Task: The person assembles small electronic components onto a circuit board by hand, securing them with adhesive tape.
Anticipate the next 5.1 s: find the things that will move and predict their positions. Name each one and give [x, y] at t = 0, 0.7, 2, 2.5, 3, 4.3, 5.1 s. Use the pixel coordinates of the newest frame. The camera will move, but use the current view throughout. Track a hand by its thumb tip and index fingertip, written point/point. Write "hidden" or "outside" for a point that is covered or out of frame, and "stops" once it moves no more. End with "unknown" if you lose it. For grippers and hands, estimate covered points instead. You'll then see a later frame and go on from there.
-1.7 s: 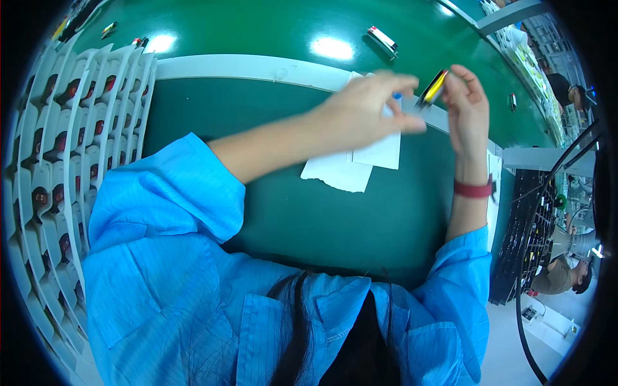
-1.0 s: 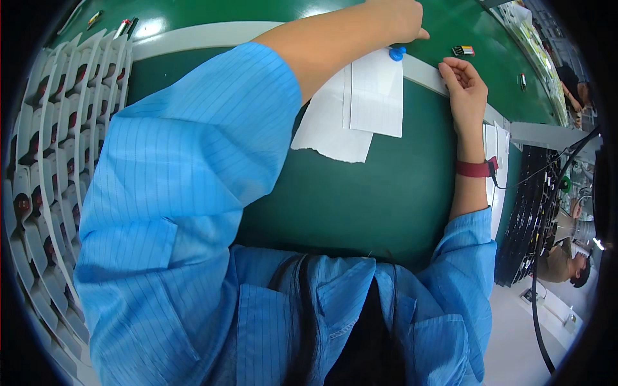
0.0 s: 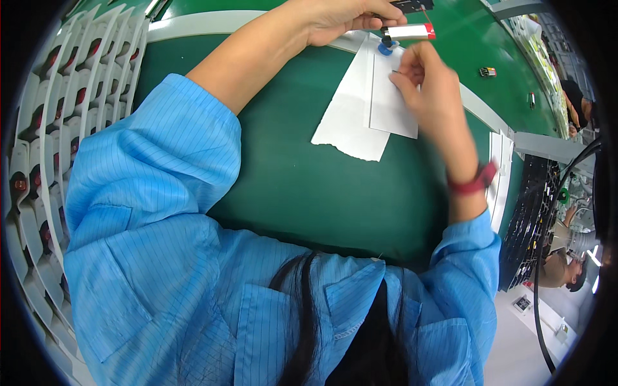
black circuit board with battery: [410, 18] [415, 83] [407, 85] [405, 84] [409, 95] [414, 91] [411, 75]
white adhesive tape strip: hidden [422, 70] [411, 76] [411, 76] [417, 87] [423, 80] hidden
left hand: [393, 13]/[399, 20] [403, 73]/[411, 78] [399, 72]/[407, 81] [406, 68]/[405, 76] [409, 76]/[410, 81] [420, 87]/[423, 87] [419, 73]/[422, 84]
right hand: [400, 84]/[404, 70] [445, 79]/[452, 65] [435, 79]/[439, 70] [429, 78]/[437, 71] [439, 81]/[445, 71] [434, 80]/[449, 73] [425, 89]/[442, 64]

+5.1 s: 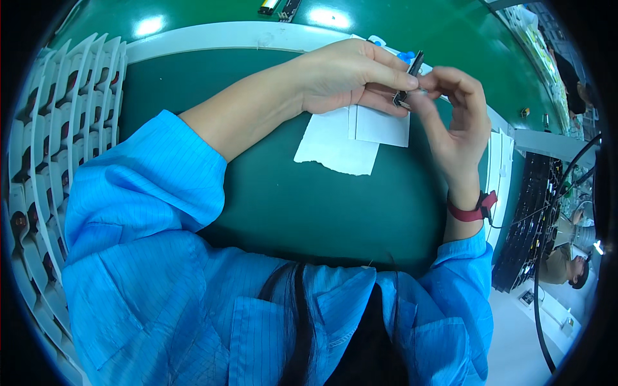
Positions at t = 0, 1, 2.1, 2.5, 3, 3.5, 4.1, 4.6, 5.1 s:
black circuit board with battery: [408, 79] [435, 90] [425, 87] [427, 82] [429, 92] [486, 67] stops
black circuit board with battery: [280, 8] [280, 8] [280, 8] [280, 8] [280, 8] outside outside [356, 5] [412, 72]
white adhesive tape strip: hidden hidden hidden hidden hidden hidden hidden [382, 37] [487, 48]
left hand: [416, 78]/[421, 89] [418, 83]/[424, 79] [420, 95]/[422, 81] [420, 112]/[426, 94] [420, 117]/[424, 96] [428, 38]/[436, 34] outside outside [403, 56]/[410, 54]
right hand: [423, 94]/[443, 67] [442, 86]/[450, 67] [436, 76]/[449, 73] [431, 75]/[440, 66] [440, 85]/[436, 68] [477, 60]/[482, 57] [390, 84]/[389, 68] [380, 76]/[386, 54] [436, 97]/[494, 64]

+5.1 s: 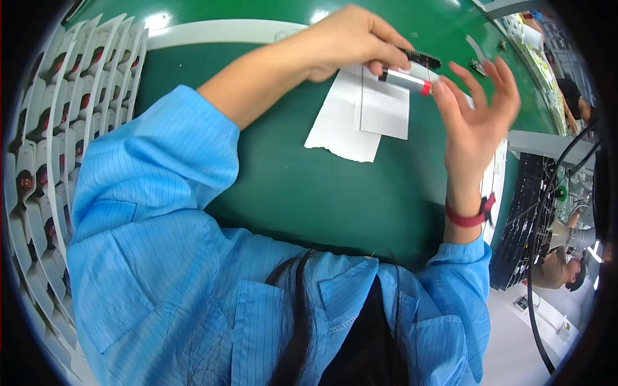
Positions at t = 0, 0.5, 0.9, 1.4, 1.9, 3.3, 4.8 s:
black circuit board with battery: [410, 70] [403, 71] [403, 78] [402, 78] [403, 77] [409, 83] [414, 66]
white adhesive tape strip: [475, 48] [437, 64] [409, 73] [405, 73] [407, 73] [414, 74] hidden
left hand: [402, 56]/[409, 56] [396, 53]/[402, 65] [397, 54]/[403, 67] [398, 60]/[403, 69] [401, 64]/[405, 72] [416, 82]/[419, 85] [416, 57]/[426, 75]
right hand: [431, 91]/[483, 62] [444, 75]/[469, 57] [432, 73]/[438, 71] [427, 73]/[437, 71] [428, 72]/[438, 68] [426, 73]/[442, 64] [480, 66]/[482, 56]

